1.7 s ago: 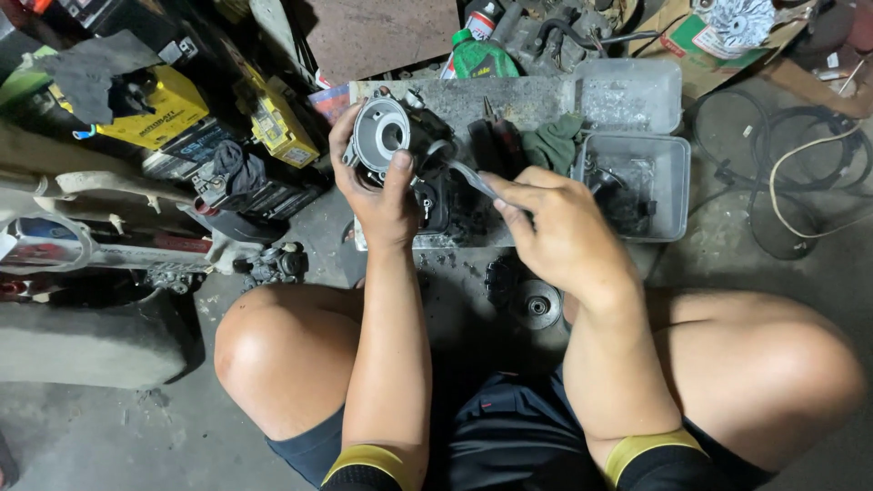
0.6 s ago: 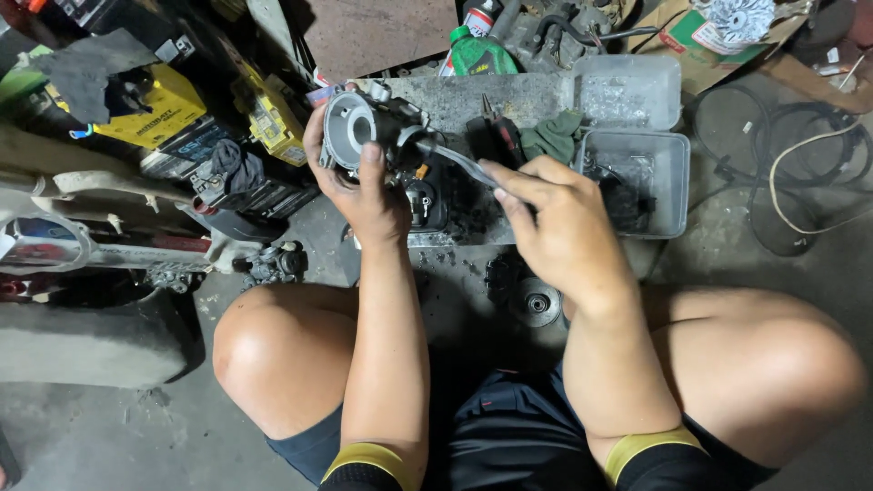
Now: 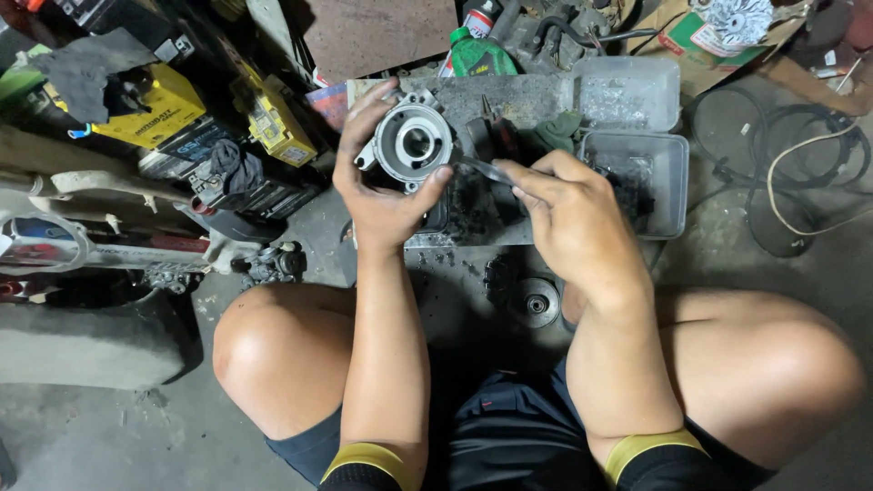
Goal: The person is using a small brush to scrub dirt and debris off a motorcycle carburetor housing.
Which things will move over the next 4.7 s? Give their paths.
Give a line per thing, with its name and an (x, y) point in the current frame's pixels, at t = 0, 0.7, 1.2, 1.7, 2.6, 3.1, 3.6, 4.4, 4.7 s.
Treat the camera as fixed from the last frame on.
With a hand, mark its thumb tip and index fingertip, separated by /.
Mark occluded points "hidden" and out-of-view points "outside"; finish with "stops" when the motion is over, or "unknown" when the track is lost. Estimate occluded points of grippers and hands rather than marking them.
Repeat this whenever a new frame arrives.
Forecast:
silver carburetor housing: (412, 140) (422, 150) (419, 149) (396, 139) (379, 131) (379, 134) (377, 132) (398, 142) (422, 148)
gray and green toothbrush: (502, 177) (514, 183) (513, 180) (505, 177) (484, 173) (484, 177) (476, 186) (485, 188) (509, 190)
left hand: (443, 165)/(392, 108) (461, 176)/(406, 113) (457, 173)/(401, 114) (430, 160)/(374, 108) (384, 147)/(337, 102) (385, 146)/(333, 101) (366, 152)/(333, 105) (430, 172)/(373, 110) (457, 179)/(403, 112)
right hand: (524, 188)/(496, 161) (533, 194)/(508, 167) (531, 193)/(507, 169) (532, 192)/(507, 166) (508, 191)/(485, 165) (509, 193)/(487, 174) (498, 203)/(478, 175) (496, 200)/(478, 173) (520, 200)/(502, 179)

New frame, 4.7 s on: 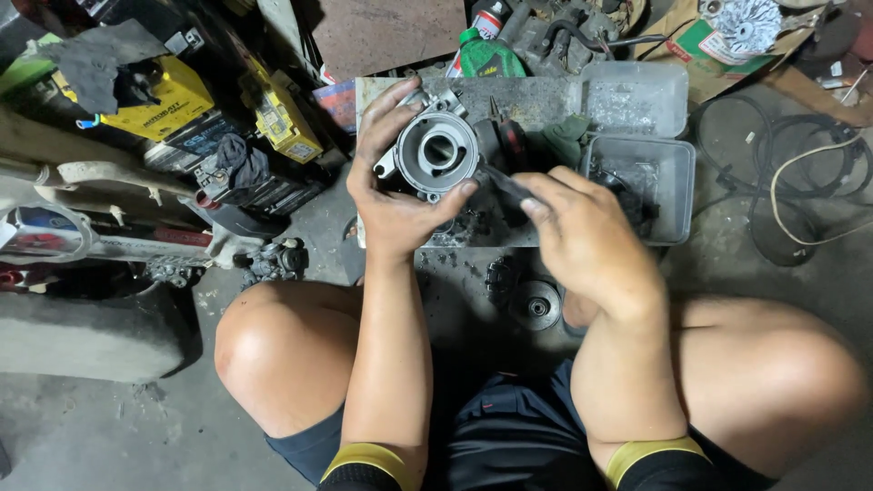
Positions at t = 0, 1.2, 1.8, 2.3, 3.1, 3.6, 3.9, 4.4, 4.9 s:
silver carburetor housing: (436, 147) (396, 136) (378, 134) (382, 133) (379, 133) (383, 136) (398, 138) (394, 136) (466, 175)
gray and green toothbrush: (518, 192) (510, 184) (487, 200) (483, 194) (474, 203) (492, 197) (500, 191) (524, 202) (564, 131)
left hand: (471, 179)/(419, 110) (421, 160)/(361, 103) (381, 150)/(332, 106) (373, 155)/(331, 106) (353, 161)/(327, 106) (391, 161)/(344, 106) (421, 166)/(365, 108) (425, 152)/(364, 102) (474, 239)/(436, 103)
right hand: (530, 202)/(512, 181) (536, 202)/(515, 183) (522, 214)/(498, 199) (508, 211)/(486, 193) (507, 218)/(488, 202) (526, 215)/(505, 198) (518, 203)/(498, 180) (549, 215)/(521, 199) (554, 165)/(545, 147)

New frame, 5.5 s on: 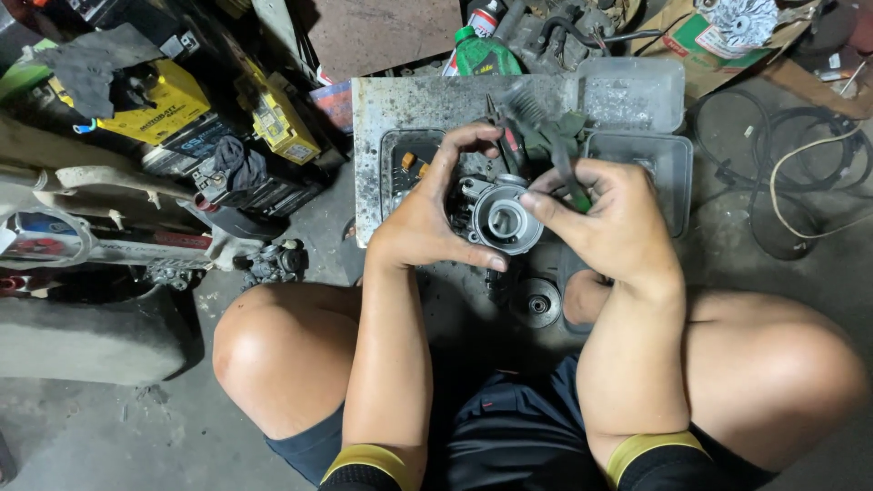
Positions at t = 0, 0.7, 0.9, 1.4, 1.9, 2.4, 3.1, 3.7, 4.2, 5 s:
silver carburetor housing: (502, 214) (487, 163) (467, 175) (441, 198) (443, 198) (439, 185) (441, 181) (440, 182) (438, 182) (444, 175)
gray and green toothbrush: (557, 150) (584, 103) (603, 99) (523, 147) (505, 166) (511, 167) (503, 221) (502, 222) (497, 215) (514, 189)
left hand: (510, 270)/(492, 135) (517, 192)/(490, 124) (451, 182)/(483, 150) (375, 177)/(454, 137) (380, 154)/(456, 143) (379, 132)/(466, 119) (382, 132)/(457, 128) (386, 141)/(452, 128) (378, 141)/(448, 133) (397, 132)/(436, 131)
right hand: (525, 195)/(534, 188) (534, 163)/(527, 156) (555, 148)/(549, 149) (501, 192)/(503, 191) (477, 219)/(517, 217) (466, 210)/(493, 191) (479, 187)/(481, 160) (476, 193)/(479, 163) (494, 201)/(470, 164) (488, 171)/(480, 155)

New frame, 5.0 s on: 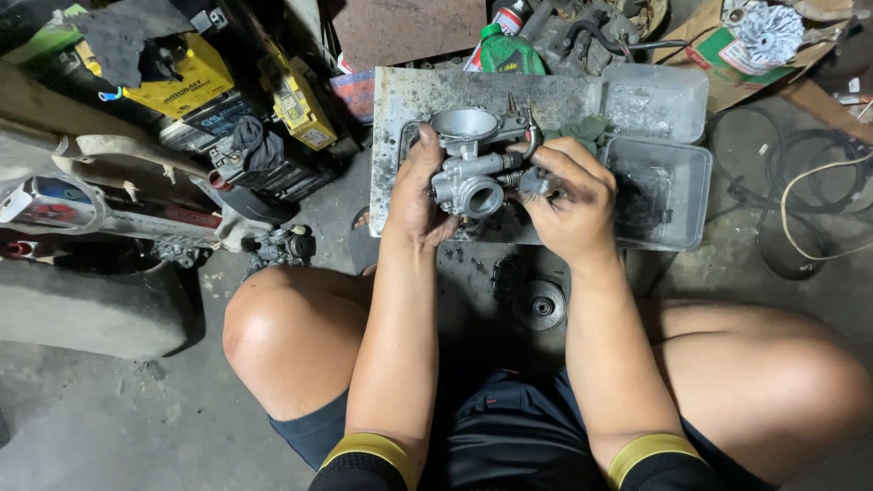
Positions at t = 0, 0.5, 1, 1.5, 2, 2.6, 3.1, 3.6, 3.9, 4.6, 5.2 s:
silver carburetor housing: (472, 166) (478, 165) (477, 166) (479, 164) (471, 158) (474, 162) (478, 161) (476, 158) (474, 156) (469, 145) (470, 144)
gray and green toothbrush: (543, 184) (543, 197) (544, 197) (546, 159) (575, 197) (565, 208) (568, 208) (561, 208) (563, 204) (564, 198) (561, 195)
left hand: (432, 118)/(466, 122) (436, 115)/(470, 124) (431, 119)/(470, 127) (432, 122)/(466, 129) (429, 124)/(458, 115) (450, 137)/(444, 128) (463, 137)/(437, 126) (458, 133)/(436, 122) (460, 133)/(436, 120) (461, 122)/(449, 137) (461, 122)/(449, 135)
right hand: (518, 165)/(512, 148) (544, 165)/(523, 155) (539, 173)/(520, 153) (518, 181)/(540, 149) (610, 201)/(615, 194) (587, 216)/(596, 215) (589, 215)/(595, 216) (581, 216)/(580, 210) (585, 211)/(577, 204) (588, 199)/(581, 196) (584, 201)/(576, 194)

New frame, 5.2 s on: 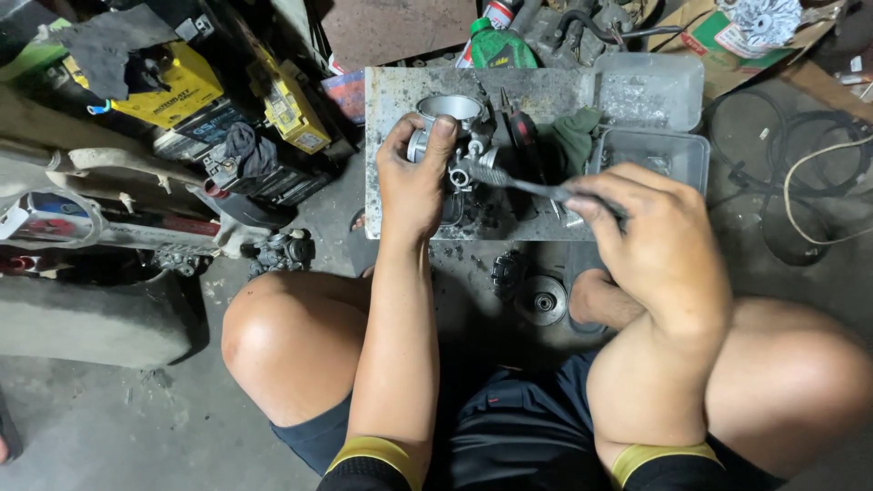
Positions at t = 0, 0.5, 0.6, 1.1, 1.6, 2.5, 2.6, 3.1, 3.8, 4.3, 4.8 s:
gray and green toothbrush: (550, 192) (571, 161) (563, 169) (558, 182) (568, 178) (555, 208) (554, 208) (555, 195) (560, 191) (559, 197) (548, 199)
left hand: (445, 121)/(434, 135) (414, 144)/(435, 119) (415, 147)/(441, 116) (384, 138)/(431, 114) (386, 143)/(433, 118) (447, 141)/(446, 117) (444, 141)/(439, 116) (427, 132)/(433, 141) (432, 134)/(437, 135) (439, 125)/(439, 116) (450, 125)/(433, 133)
right hand: (573, 198)/(565, 190) (600, 172)/(591, 167) (586, 180)/(580, 170) (580, 188)/(571, 179) (603, 188)/(589, 181) (576, 218)/(566, 211) (574, 218)/(565, 211) (577, 192)/(573, 186) (591, 183)/(578, 182) (574, 209)/(574, 207) (562, 212)/(561, 199)

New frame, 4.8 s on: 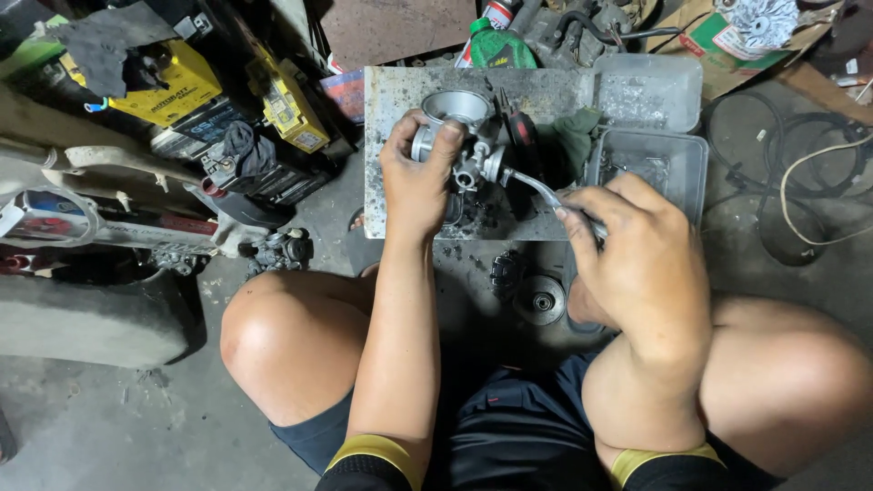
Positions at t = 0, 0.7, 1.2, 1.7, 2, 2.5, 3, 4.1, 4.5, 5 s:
gray and green toothbrush: (551, 199) (561, 207) (556, 193) (558, 183) (542, 196) (549, 188) (559, 188) (556, 186) (558, 194) (555, 178)
left hand: (453, 125)/(435, 133) (450, 118)/(439, 129) (444, 109)/(443, 127) (447, 110)/(439, 127) (450, 110)/(441, 133) (453, 110)/(443, 136) (454, 110)/(439, 133) (447, 106)/(438, 128) (441, 105)/(438, 135) (460, 116)/(445, 131)
right hand: (565, 213)/(564, 200) (588, 209)/(581, 210) (582, 192)/(582, 211) (583, 180)/(577, 192) (565, 190)/(564, 200) (577, 184)/(570, 186) (586, 183)/(585, 185) (582, 183)/(578, 183) (582, 192)/(585, 196) (586, 180)/(578, 184)

